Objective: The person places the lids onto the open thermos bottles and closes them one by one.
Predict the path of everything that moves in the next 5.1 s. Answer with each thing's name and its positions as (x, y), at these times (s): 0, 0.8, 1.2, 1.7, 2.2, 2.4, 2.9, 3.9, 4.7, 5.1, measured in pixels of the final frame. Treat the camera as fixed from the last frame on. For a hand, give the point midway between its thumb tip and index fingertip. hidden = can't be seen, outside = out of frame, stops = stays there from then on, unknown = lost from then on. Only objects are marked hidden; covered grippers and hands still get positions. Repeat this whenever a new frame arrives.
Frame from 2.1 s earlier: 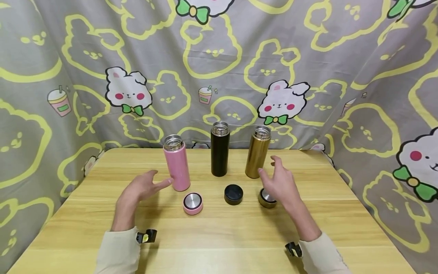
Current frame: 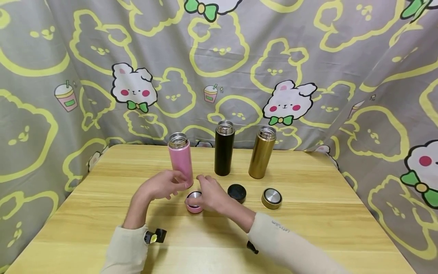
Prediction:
pink thermos bottle: (181, 161) (181, 161) (181, 161) (181, 161) (181, 161) (181, 161) (181, 161) (181, 162) (191, 168) (202, 174)
pink lid with steel top: (195, 202) (194, 201) (194, 201) (196, 194) (204, 188) (208, 187) (214, 184) (216, 184) (222, 180) (229, 176)
left hand: (187, 187) (183, 189) (183, 188) (178, 184) (173, 176) (170, 162) (171, 148) (180, 157) (190, 163) (203, 168)
right hand: (191, 190) (190, 203) (190, 204) (192, 197) (201, 190) (204, 187) (211, 185) (213, 184) (219, 180) (226, 176)

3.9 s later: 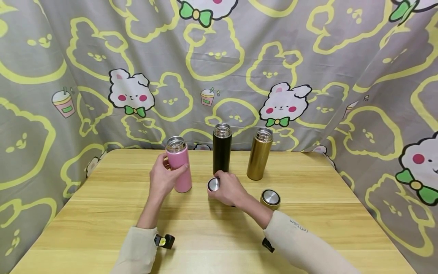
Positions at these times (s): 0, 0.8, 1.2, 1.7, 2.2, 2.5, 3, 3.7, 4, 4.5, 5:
pink thermos bottle: (179, 165) (189, 171) (200, 177) (212, 187) (215, 189) stops
pink lid with steel top: (214, 186) (221, 182) (227, 178) (237, 177) (245, 179) (246, 176) (242, 163) (240, 150) (236, 146) (225, 145) (217, 155)
left hand: (177, 160) (188, 165) (201, 171) (214, 181) (217, 184) stops
right hand: (211, 186) (217, 182) (224, 178) (234, 177) (242, 178) (243, 175) (239, 162) (237, 149) (231, 144) (219, 144) (210, 155)

